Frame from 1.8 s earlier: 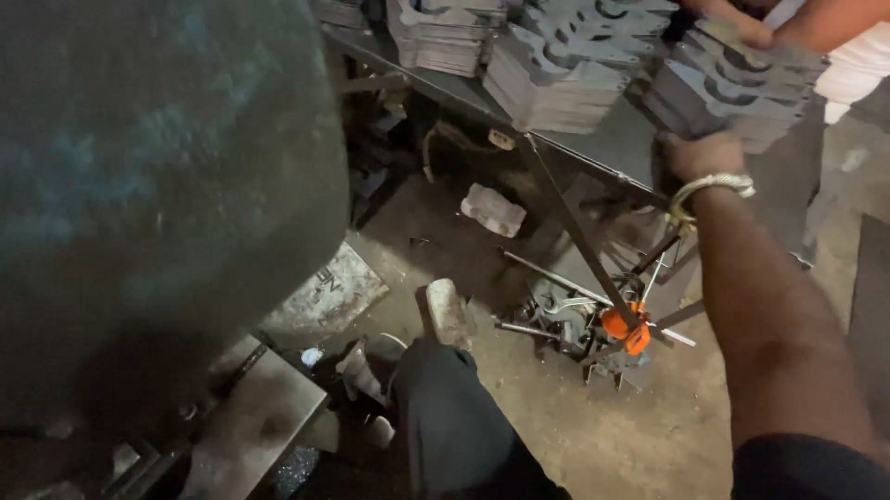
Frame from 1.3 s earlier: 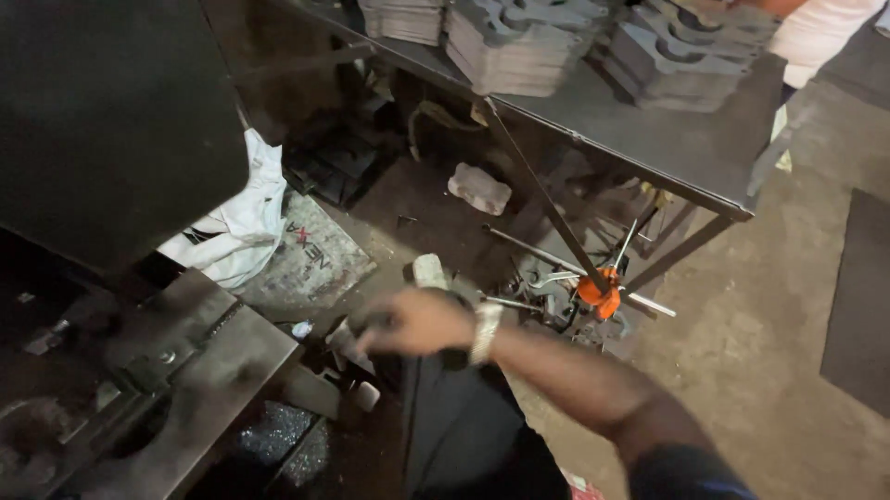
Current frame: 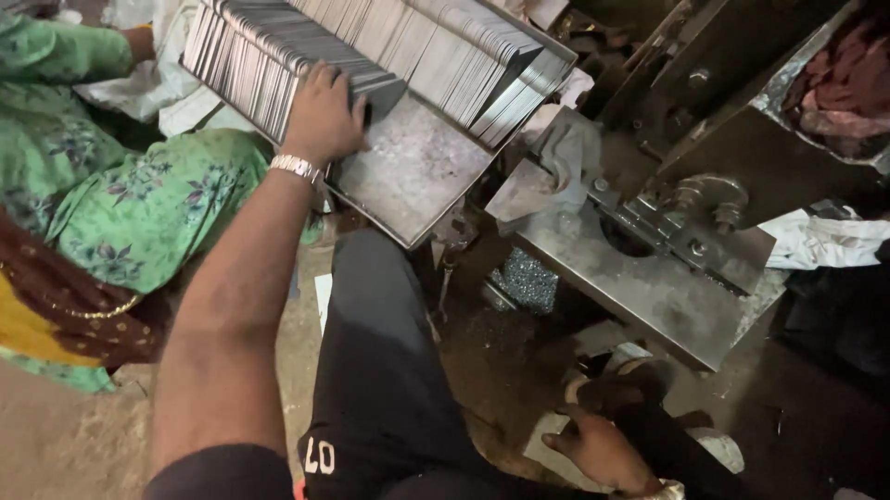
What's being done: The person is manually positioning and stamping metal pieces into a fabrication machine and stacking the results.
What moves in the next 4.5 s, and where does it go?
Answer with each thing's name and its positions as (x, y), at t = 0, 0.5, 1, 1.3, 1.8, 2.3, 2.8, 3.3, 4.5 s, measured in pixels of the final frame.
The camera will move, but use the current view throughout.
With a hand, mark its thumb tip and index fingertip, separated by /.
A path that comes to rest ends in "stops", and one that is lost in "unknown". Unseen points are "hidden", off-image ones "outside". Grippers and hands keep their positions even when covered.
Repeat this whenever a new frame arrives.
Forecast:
bunch of grey metal blanks: (364, 100) (356, 101) (380, 156) (399, 161) (552, 148) (558, 158) (542, 171) stops
bunch of grey metal blanks: hidden hidden hidden hidden hidden hidden hidden (327, 72) (448, 148)
left hand: (365, 102)/(345, 70) (368, 114)/(346, 98) (396, 167)/(390, 134) (422, 168)/(415, 140) (563, 173)/(580, 123) (578, 192)/(591, 122) (337, 90)/(321, 41) (333, 86)/(319, 41) (460, 172)/(467, 136)

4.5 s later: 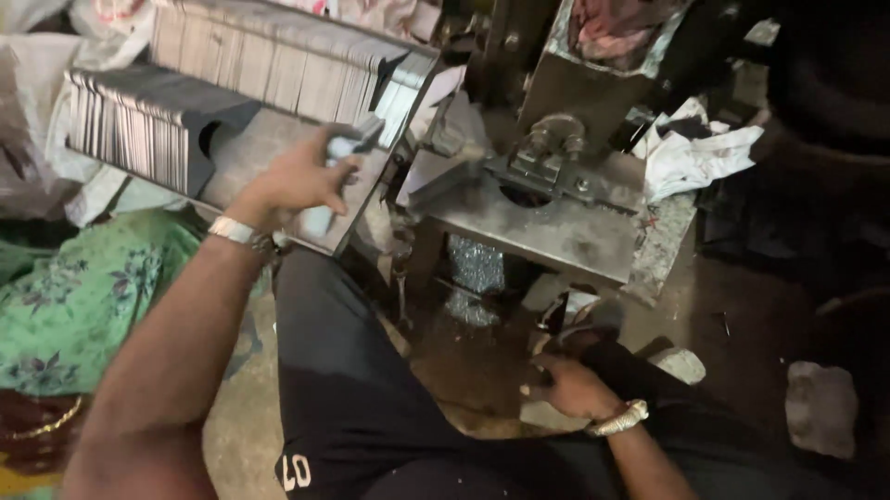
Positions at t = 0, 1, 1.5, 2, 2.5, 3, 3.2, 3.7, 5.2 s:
bunch of grey metal blanks: (342, 156) (449, 133) (449, 148) stops
notched grey metal plate: hidden hidden (518, 209) (510, 209) (520, 197) (519, 192) (512, 205) (519, 217) (614, 220)
left hand: (358, 172)/(357, 142) (447, 152)/(442, 145) (515, 254)/(528, 235) (508, 264)/(520, 243) (513, 258)/(524, 234) (512, 252)/(521, 228) (505, 253)/(513, 221) (445, 174)/(450, 144) (508, 250)/(530, 224)
right hand: (525, 394)/(533, 363) (531, 398)/(541, 368) (525, 394)/(537, 368) (521, 372)/(534, 350) (551, 228)/(557, 218) (526, 249)/(520, 214) (522, 246)/(518, 225) (535, 207)/(526, 220) (636, 226)/(634, 231)

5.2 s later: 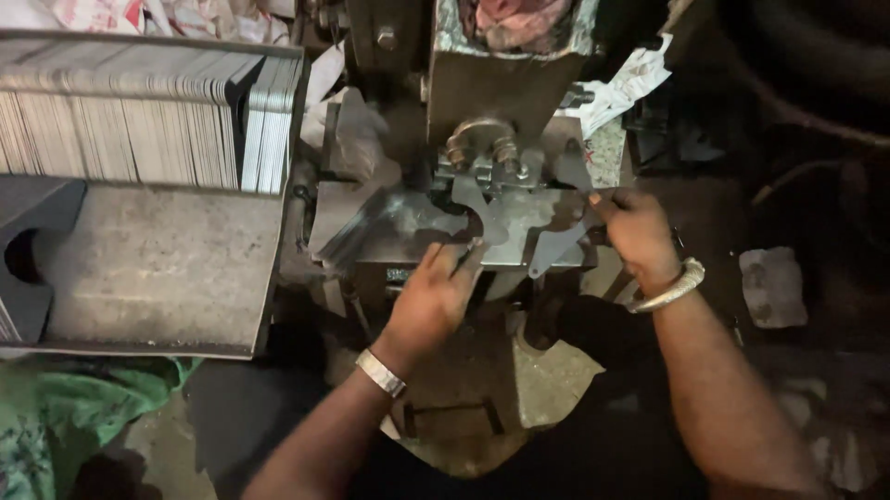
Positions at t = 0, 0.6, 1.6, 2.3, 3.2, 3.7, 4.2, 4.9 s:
notched grey metal plate: (481, 225) (479, 231) (471, 243) (465, 252) (566, 197) stops
notched grey metal plate: hidden hidden hidden (417, 259) (480, 225) (473, 252) (468, 245) (466, 243)
left hand: (465, 282)/(481, 245) (460, 294)/(478, 251) (350, 217)/(350, 186) (437, 297)/(440, 276) (468, 286)/(479, 247) (470, 298)/(471, 262) (348, 219)/(345, 182) (338, 202)/(344, 182)
right hand: (591, 198)/(589, 201) (565, 177)/(573, 167) (479, 213)/(469, 225) (482, 233)/(478, 235) (564, 175)/(577, 173) (491, 286)/(471, 254) (478, 211)/(468, 223) (485, 222)/(473, 230)

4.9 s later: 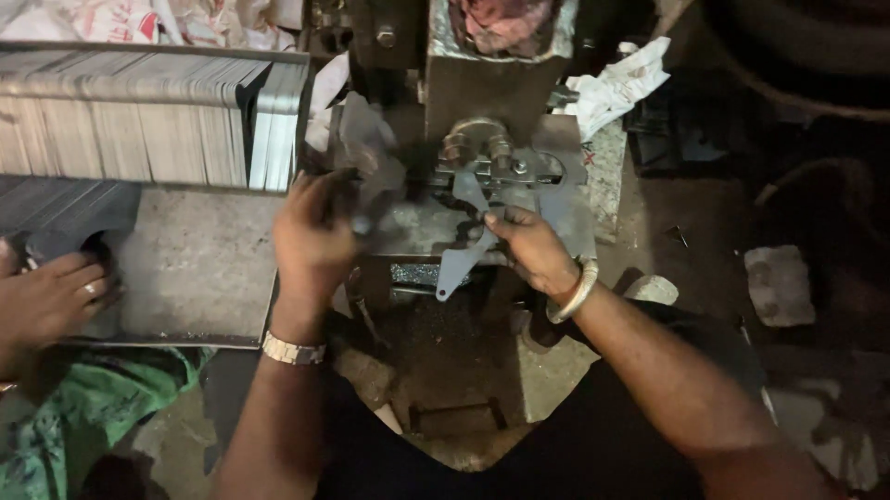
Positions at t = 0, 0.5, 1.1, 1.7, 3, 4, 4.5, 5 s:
notched grey metal plate: (473, 236) (570, 189) (563, 180) (563, 180) (563, 180) (563, 180) hidden hidden
notched grey metal plate: hidden hidden (475, 237) (475, 222) (477, 258) (497, 259) (577, 193) (564, 187)
notched grey metal plate: hidden hidden hidden hidden hidden (464, 228) (499, 219) (490, 230)
left hand: (349, 195)/(355, 175) (359, 230)/(365, 190) (449, 286)/(459, 255) (460, 285)/(469, 248) (366, 223)/(355, 180) (441, 285)/(453, 255) (475, 283)/(492, 242) (471, 280)/(483, 243)
right hand: (491, 215)/(480, 223) (580, 182)/(580, 183) (561, 188)/(570, 180) (553, 195)/(556, 187) (487, 230)/(481, 242) (510, 226)/(507, 228) (580, 168)/(588, 166) (532, 232)/(521, 202)

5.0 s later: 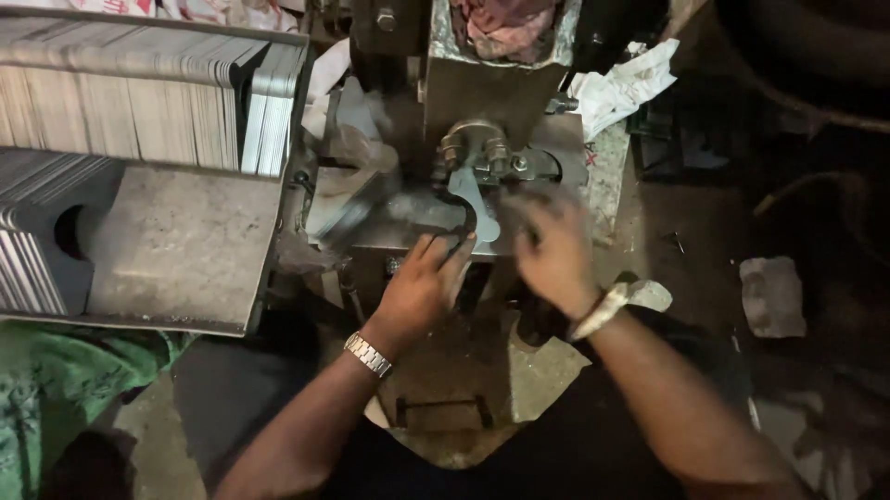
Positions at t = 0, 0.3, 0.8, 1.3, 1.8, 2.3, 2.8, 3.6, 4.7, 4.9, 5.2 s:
notched grey metal plate: (477, 219) (450, 246) (452, 237) (459, 238) (455, 227) (465, 226) (568, 207) (554, 175) stops
notched grey metal plate: hidden hidden hidden hidden hidden (433, 241) (472, 216) (464, 216) (464, 225) (459, 225) (504, 247)
left hand: (458, 270)/(471, 232) (451, 282)/(453, 251) (337, 195)/(333, 158) (333, 199)/(335, 160) (334, 190)/(334, 160) (402, 284)/(413, 252) (455, 273)/(469, 233) (459, 276)/(465, 241) (338, 193)/(346, 160) (335, 203)/(347, 166) (391, 273)/(415, 236)
right hand: (522, 223)/(512, 192) (477, 265)/(460, 239) (467, 205)/(458, 213) (477, 216)/(468, 227) (475, 197)/(468, 209) (476, 199)/(467, 207) (582, 188)/(589, 190) (493, 250)/(474, 215) (476, 196)/(468, 209) (475, 200)/(464, 209) (519, 225)/(516, 223)

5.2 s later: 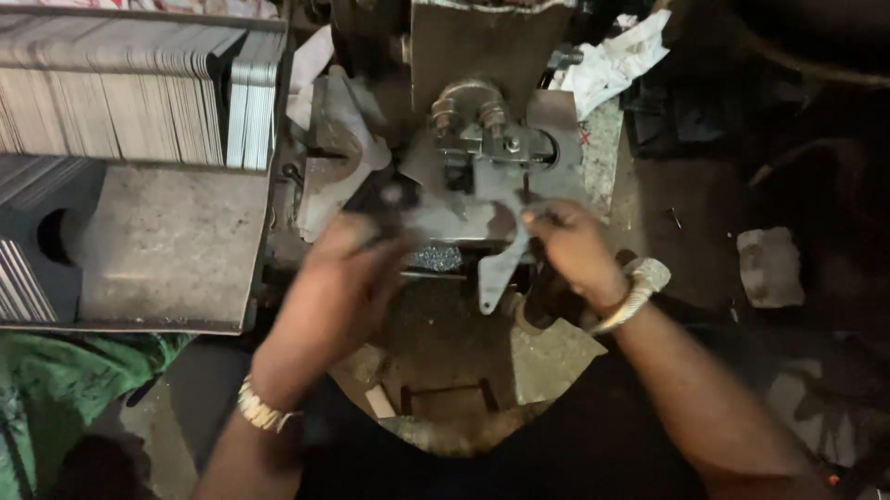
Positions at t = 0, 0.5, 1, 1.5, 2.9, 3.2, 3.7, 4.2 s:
notched grey metal plate: (508, 239) (581, 193) (568, 168) (568, 168) (568, 168) (568, 168) hidden hidden
notched grey metal plate: (424, 222) (483, 212) (479, 202) (467, 204) (466, 220) (478, 204) (573, 207) (568, 166)
notched grey metal plate: hidden hidden hidden hidden (367, 152) (460, 238) (482, 205) (481, 204)
left hand: (396, 267)/(421, 229) (462, 265)/(477, 225) (462, 266)/(476, 224) (457, 266)/(465, 231) (356, 219)/(356, 181) (432, 279)/(445, 251) (456, 264)/(476, 222) (459, 265)/(479, 221)
right hand: (522, 216)/(519, 214) (604, 180)/(602, 184) (587, 151)/(595, 132) (482, 251)/(462, 212) (477, 189)/(469, 200) (482, 192)/(472, 204) (594, 189)/(595, 188) (578, 143)/(593, 133)

